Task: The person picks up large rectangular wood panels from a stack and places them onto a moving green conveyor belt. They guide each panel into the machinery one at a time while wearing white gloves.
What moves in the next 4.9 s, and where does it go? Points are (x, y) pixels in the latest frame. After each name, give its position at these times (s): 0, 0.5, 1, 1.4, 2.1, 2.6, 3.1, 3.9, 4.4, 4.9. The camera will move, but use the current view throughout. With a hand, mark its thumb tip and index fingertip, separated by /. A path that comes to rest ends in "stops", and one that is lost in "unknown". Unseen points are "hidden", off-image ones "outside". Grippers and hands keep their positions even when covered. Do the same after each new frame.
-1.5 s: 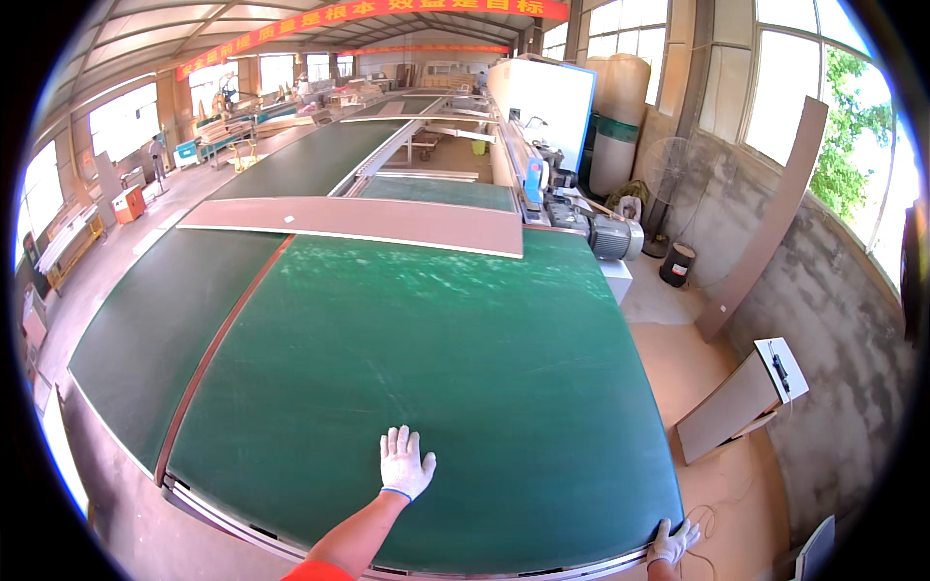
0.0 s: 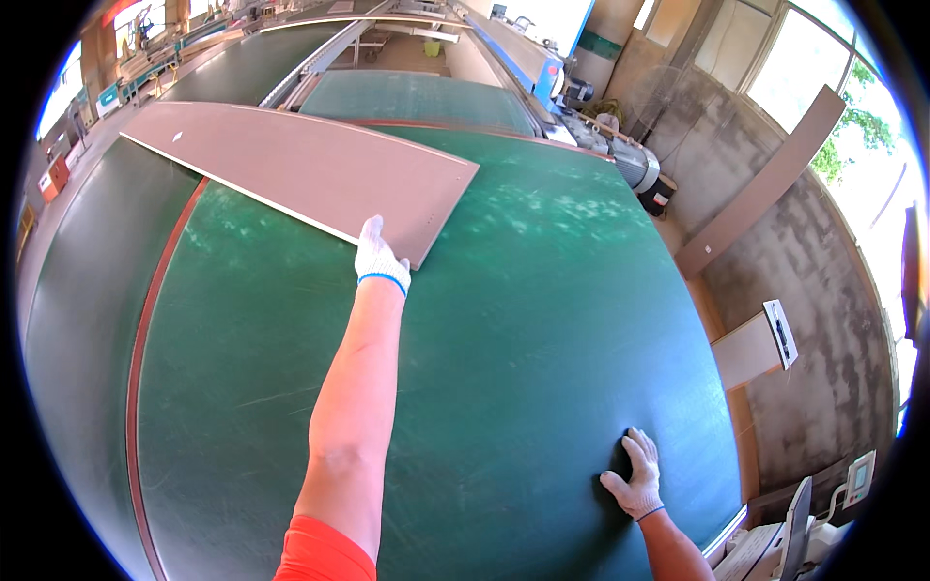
left hand: (374, 217)/(380, 221) (296, 326)/(296, 320) outside unknown
right hand: (602, 478)/(626, 442) (503, 505)/(533, 463) (369, 574)/(387, 564) unknown

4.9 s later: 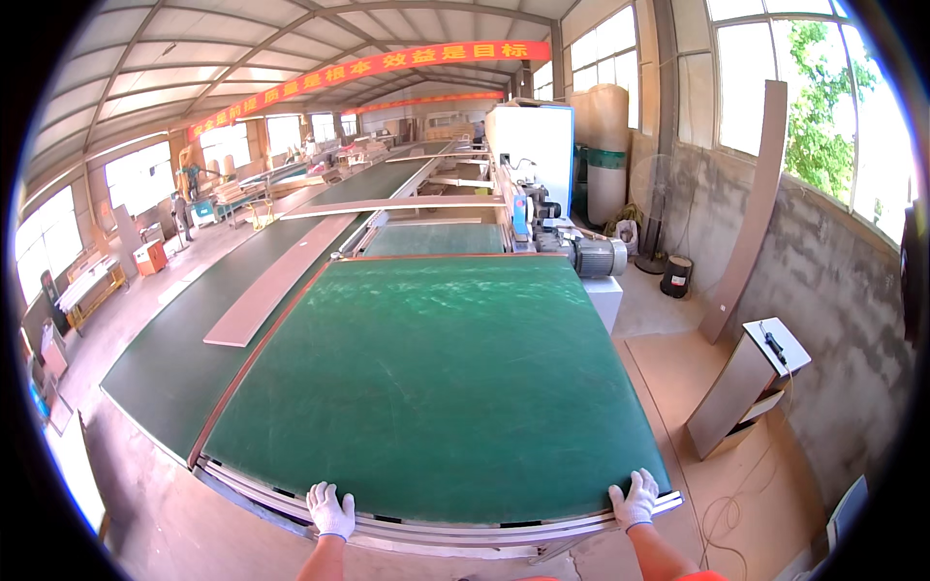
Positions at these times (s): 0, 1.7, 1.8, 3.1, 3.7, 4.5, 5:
long brown wood panel: (398, 205) (398, 205) (398, 205) (398, 205) (398, 205) (365, 299) (279, 292)
left hand: (350, 499)/(333, 487) (336, 493)/(318, 480) (335, 493)/(317, 480) (334, 493)/(316, 480) (345, 500)/(326, 486) (338, 488)/(316, 473) (275, 449)/(263, 446)
right hand: (614, 491)/(637, 474) (634, 487)/(651, 479) (634, 488)/(651, 479) (631, 488)/(646, 480) (608, 472)/(622, 461) (467, 324)/(470, 334) (316, 356)/(324, 363)

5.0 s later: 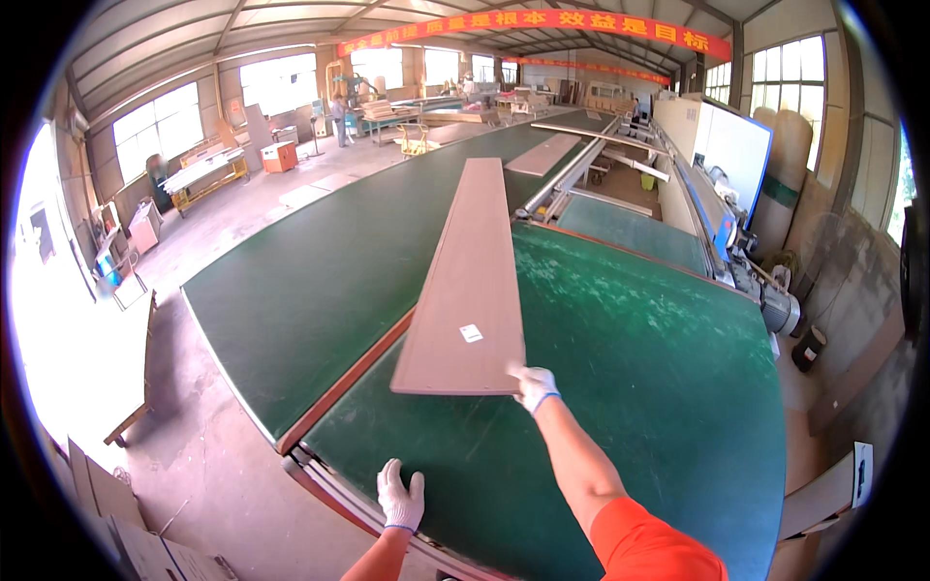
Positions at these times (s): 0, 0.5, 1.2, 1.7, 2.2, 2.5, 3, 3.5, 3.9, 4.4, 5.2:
long brown wood panel: (475, 261) (196, 281) (530, 358) stops
left hand: (416, 473)/(395, 460) (257, 436)/(266, 436) (242, 432)/(238, 428) (461, 513)/(447, 489) (444, 519)/(424, 500) (439, 518)/(415, 500) (439, 521)/(416, 504) (454, 526)/(438, 505) (444, 521)/(421, 501) stops
right hand: (507, 362)/(511, 370) (273, 450)/(275, 457) (504, 510)/(510, 509) (615, 568)/(628, 559) outside/(730, 578) outside/(740, 579) stops

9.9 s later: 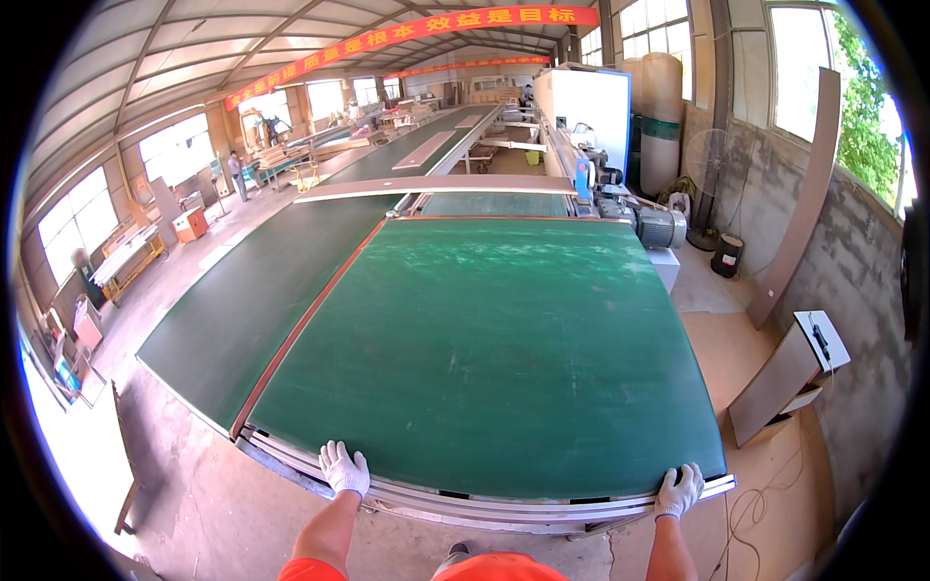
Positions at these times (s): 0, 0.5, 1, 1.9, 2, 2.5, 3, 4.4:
long brown wood panel: (439, 184) (439, 184) (439, 184) (439, 184) (439, 184) (433, 265) (367, 272) (236, 318)
left hand: (358, 456)/(339, 444) (358, 456)/(338, 444) (360, 457)/(341, 444) (369, 464)/(352, 448) (368, 465)/(352, 449) (357, 474)/(340, 460) (364, 423)/(338, 395) (208, 434)/(209, 436)

